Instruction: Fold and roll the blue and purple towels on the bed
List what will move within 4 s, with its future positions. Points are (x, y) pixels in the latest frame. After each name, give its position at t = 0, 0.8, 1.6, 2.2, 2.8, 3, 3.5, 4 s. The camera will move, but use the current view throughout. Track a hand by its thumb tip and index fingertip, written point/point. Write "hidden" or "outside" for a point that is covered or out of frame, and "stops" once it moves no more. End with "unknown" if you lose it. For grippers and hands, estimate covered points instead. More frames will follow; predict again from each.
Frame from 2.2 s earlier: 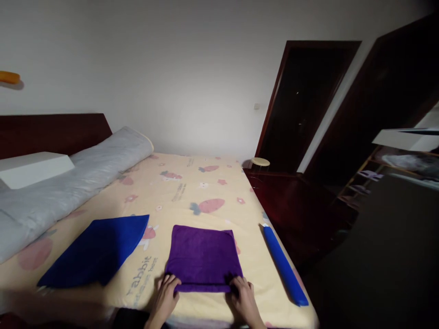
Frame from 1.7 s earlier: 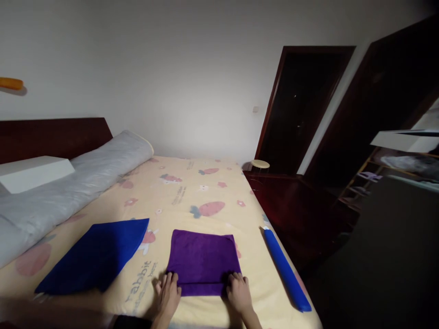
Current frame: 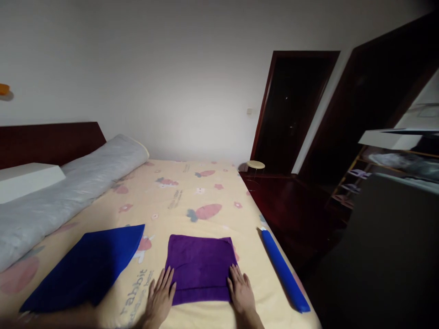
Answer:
left hand: (174, 285)/(175, 269) (177, 283)/(183, 265) (181, 283)/(190, 270) (177, 276)/(180, 262) (171, 266)/(172, 254) (176, 269)/(179, 255) (176, 308)/(183, 289) unknown
right hand: (228, 278)/(227, 267) (215, 275)/(213, 263) (202, 279)/(196, 268) (222, 265)/(224, 255) (222, 262)/(223, 252) (219, 268)/(217, 261) (233, 313)/(222, 292) (234, 293)/(227, 287)

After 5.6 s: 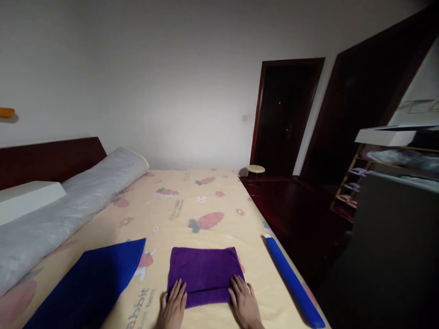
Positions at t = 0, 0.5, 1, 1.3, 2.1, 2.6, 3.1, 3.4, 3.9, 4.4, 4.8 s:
left hand: (183, 297)/(187, 283) (192, 293)/(194, 279) (198, 292)/(204, 277) (190, 283)/(190, 269) (182, 278)/(183, 265) (191, 279)/(194, 265) (188, 278)/(192, 262) (189, 279)/(193, 264) (175, 277)/(176, 263) unknown
right hand: (228, 289)/(228, 279) (215, 287)/(215, 275) (205, 295)/(199, 283) (221, 273)/(223, 263) (225, 267)/(226, 258) (207, 276)/(205, 264) (212, 269)/(211, 259) (208, 272)/(205, 260) (231, 260)/(231, 250) (218, 311)/(206, 291) (236, 303)/(228, 287)

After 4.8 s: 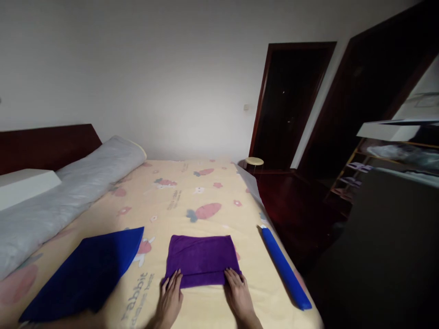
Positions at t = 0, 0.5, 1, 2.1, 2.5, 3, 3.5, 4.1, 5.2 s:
purple towel: (202, 261) (201, 277) (202, 286) (201, 284) (202, 283) (200, 285) (200, 286) (201, 285) (198, 284)
left hand: (174, 293)/(183, 275) (174, 301)/(180, 292) (182, 304)/(187, 291) (179, 299)/(180, 284) (186, 298)/(194, 278) (164, 262)/(165, 259) (162, 258)/(164, 261) (193, 277)/(193, 263) (177, 267)/(173, 253)
right hand: (231, 287)/(224, 273) (233, 297)/(227, 293) (220, 309)/(212, 293) (219, 293)/(218, 280) (200, 296)/(194, 281) (195, 293)/(193, 279) unknown

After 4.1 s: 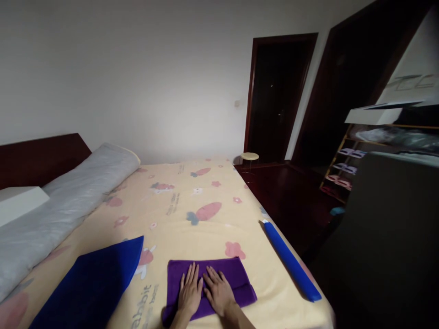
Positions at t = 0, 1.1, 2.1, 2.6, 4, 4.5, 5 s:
purple towel: (208, 288) (205, 287) (208, 286) (207, 285) (207, 277) stops
left hand: (199, 280)/(198, 266) (181, 272)/(177, 259) (194, 323)/(201, 293) (181, 320)/(181, 294) (188, 294)/(192, 277) (180, 289)/(180, 277) (195, 281)/(194, 269)
right hand: (206, 288)/(203, 273) (230, 271)/(229, 256) (231, 313)/(219, 291) (244, 310)/(234, 281) (225, 283)/(224, 270) (229, 272)/(229, 265) (219, 272)/(218, 266)

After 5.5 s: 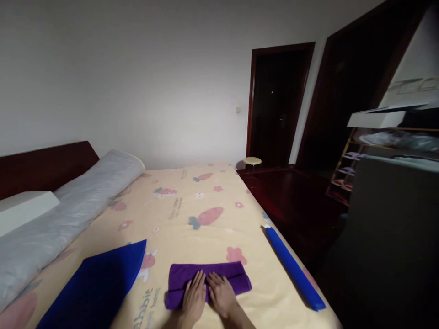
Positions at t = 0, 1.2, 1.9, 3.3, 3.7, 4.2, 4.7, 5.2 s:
purple towel: (207, 281) (207, 278) (207, 279) (209, 293) (209, 294) (209, 292) (209, 289) (206, 285)
left hand: (200, 286)/(204, 273) (198, 288)/(201, 272) (179, 303)/(191, 285) (193, 309)/(195, 287) (182, 303)/(184, 290) (186, 304)/(189, 292) (191, 297)/(189, 281) (201, 290)/(202, 273)
right hand: (211, 284)/(206, 275) (208, 292)/(202, 277) (238, 290)/(230, 274) (224, 305)/(223, 285) (231, 307)/(231, 285) (232, 301)/(230, 283) (234, 287)/(230, 278) (207, 297)/(203, 277)

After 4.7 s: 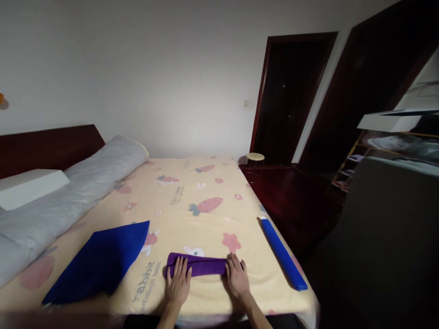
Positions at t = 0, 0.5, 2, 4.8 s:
purple towel: (204, 266) (203, 263) (204, 261) (214, 271)
left hand: (189, 271)/(187, 259) (198, 266)/(199, 253) (171, 264)/(180, 256) (216, 297)/(216, 284)
right hand: (227, 266)/(224, 259) (203, 272)/(201, 255) (233, 264)/(228, 252) (213, 269)/(207, 251)

